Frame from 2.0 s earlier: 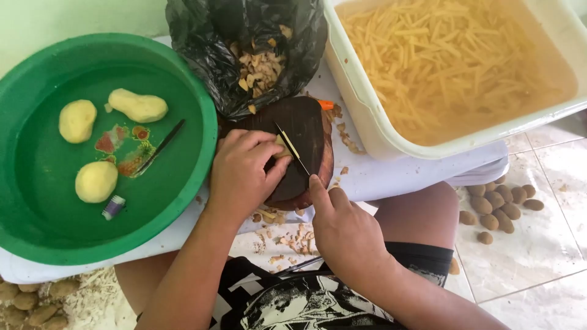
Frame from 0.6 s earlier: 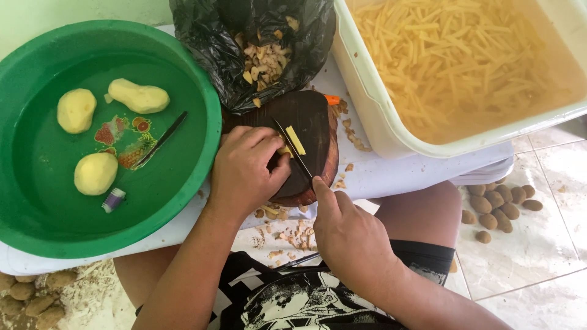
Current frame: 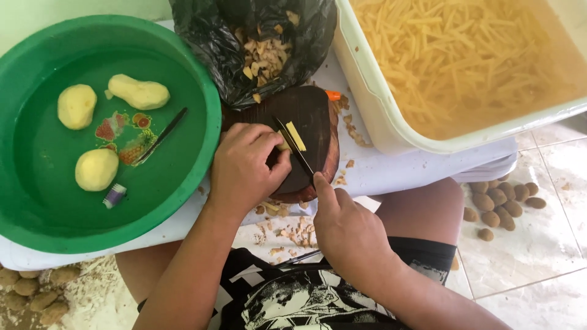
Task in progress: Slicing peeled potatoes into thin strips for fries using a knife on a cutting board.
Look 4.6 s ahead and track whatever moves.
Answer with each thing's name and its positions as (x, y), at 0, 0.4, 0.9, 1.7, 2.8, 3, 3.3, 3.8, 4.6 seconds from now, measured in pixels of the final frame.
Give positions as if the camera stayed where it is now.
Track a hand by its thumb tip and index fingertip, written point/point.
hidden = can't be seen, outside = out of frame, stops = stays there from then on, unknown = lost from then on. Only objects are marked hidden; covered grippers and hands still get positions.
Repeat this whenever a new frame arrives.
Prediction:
black-handled kitchen knife: (302, 159) (302, 162) (300, 162) (298, 165) (328, 167) (321, 173) (313, 172) (336, 161) (467, 100)
small bunch of potato strips: (288, 140) (290, 139) (294, 138) (292, 138) (292, 139) (290, 140) (289, 136) (311, 118) hidden
left hand: (281, 151)/(280, 144) (276, 151)/(277, 147) (276, 149)/(276, 148) (274, 152)/(274, 150) (285, 148)/(278, 140) (283, 148)/(280, 139) (284, 149)/(279, 137) (282, 154)/(276, 131) (248, 174)/(237, 147)
right hand: (322, 214)/(324, 176) (324, 216)/(324, 178) (321, 214)/(323, 179) (321, 218)/(321, 179) (352, 199)/(344, 172) (350, 202)/(338, 181) (343, 201)/(330, 180) (371, 207)/(354, 173) (491, 164)/(499, 113)

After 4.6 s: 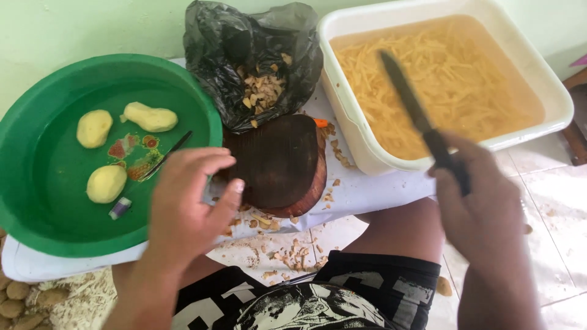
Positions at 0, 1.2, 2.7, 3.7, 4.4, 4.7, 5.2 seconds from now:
black-handled kitchen knife: (423, 124) (312, 171) (324, 157) (316, 160) (288, 166) (288, 164) (287, 169)
round peeled potato: (94, 128) (99, 112) (265, 148) (274, 153) (268, 149) stops
left hand: (238, 185)/(229, 161) (114, 128)/(106, 104) (263, 164)/(261, 132) (281, 174)/(274, 148) (270, 170)/(264, 144) stops
right hand: (447, 177)/(449, 134) (338, 208)/(333, 179) (346, 199)/(344, 166) (334, 201)/(334, 170) (307, 212)/(304, 179) (306, 216)/(305, 179) (307, 218)/(302, 178)

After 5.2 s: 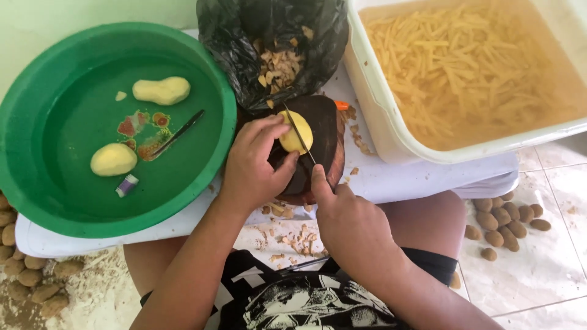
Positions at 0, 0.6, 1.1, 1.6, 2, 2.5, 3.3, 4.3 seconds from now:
round peeled potato: (294, 132) (297, 137) (296, 134) (292, 134) (294, 142) (290, 143) stops
left hand: (293, 154)/(288, 125) (303, 160)/(299, 114) (309, 164)/(296, 117) (297, 155)/(288, 109) (297, 167)/(289, 131) (292, 163)/(282, 135) stops
right hand: (328, 207)/(324, 164) (329, 204)/(328, 161) (325, 202)/(316, 166) (329, 198)/(325, 166) (334, 196)/(327, 164) (329, 207)/(327, 167) (327, 217)/(323, 173) (326, 211)/(325, 170)

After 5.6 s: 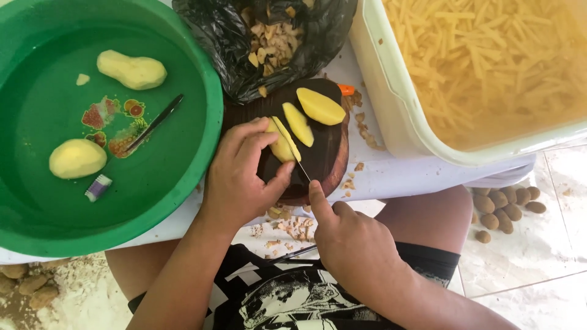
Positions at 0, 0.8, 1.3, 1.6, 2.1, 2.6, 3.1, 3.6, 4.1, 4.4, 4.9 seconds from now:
left hand: (286, 164)/(274, 137) (286, 167)/(274, 141) (285, 167)/(274, 141) (282, 166)/(273, 141) (281, 167)/(272, 141) (279, 165)/(273, 144) (279, 165)/(273, 145) (277, 166)/(271, 145) (274, 163)/(268, 145) (276, 165)/(266, 147) (279, 167)/(273, 146)
right hand: (327, 228)/(321, 182) (330, 224)/(328, 178) (326, 229)/(326, 178) (318, 224)/(317, 177) (329, 221)/(332, 177) (322, 228)/(321, 180) (321, 229)/(319, 178) (321, 226)/(318, 173) (317, 227)/(313, 180) (316, 229)/(309, 180) (329, 220)/(328, 175)

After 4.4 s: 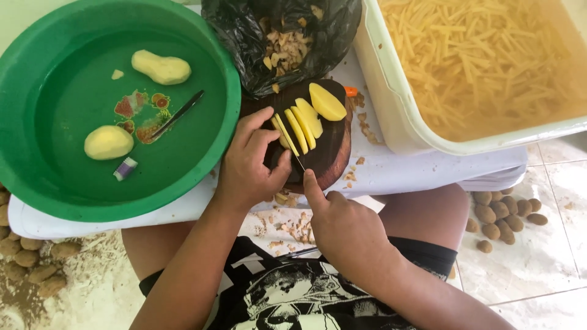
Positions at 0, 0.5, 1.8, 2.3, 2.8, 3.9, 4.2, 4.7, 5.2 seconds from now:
black-handled kitchen knife: (298, 159) (313, 159) (361, 142) (365, 139) (341, 157) (316, 169) (307, 169) (307, 169) (306, 174)
round peeled potato: (295, 129) (299, 132) (303, 131) (309, 126) (302, 132) (288, 146) stops
left hand: (286, 154)/(277, 136) (288, 156)/(284, 136) (282, 135)/(290, 132) (285, 137)/(300, 121) (281, 154)/(288, 146) (289, 167)/(282, 148) stops
right hand: (320, 217)/(315, 170) (332, 206)/(332, 165) (389, 191)/(372, 151) (386, 189)/(378, 151) (367, 203)/(357, 164) (337, 211)/(334, 178) (332, 216)/(327, 181) (330, 218)/(325, 180) (338, 227)/(321, 183)

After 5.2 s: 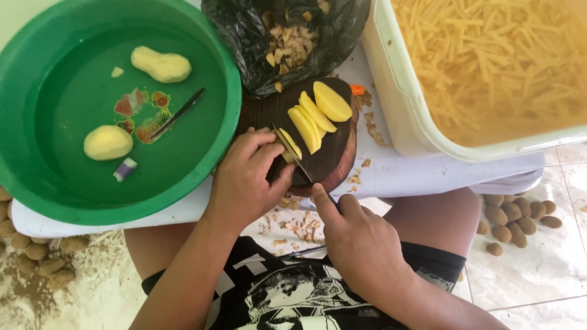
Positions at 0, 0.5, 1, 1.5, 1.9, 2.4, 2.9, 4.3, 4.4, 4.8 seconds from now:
left hand: (286, 166)/(281, 148) (286, 167)/(278, 149) (283, 167)/(279, 149) (284, 167)/(279, 152) (282, 167)/(278, 152) (280, 166)/(276, 149) (282, 171)/(273, 153) (276, 166)/(270, 149) (272, 160)/(274, 135) (258, 164)/(263, 150)
right hand: (339, 229)/(322, 185) (330, 218)/(325, 182) (330, 224)/(321, 184) (327, 215)/(325, 180) (323, 217)/(322, 182) (326, 219)/(325, 180) (324, 219)/(323, 181) (334, 224)/(321, 183) (338, 222)/(318, 185) (344, 215)/(327, 177)

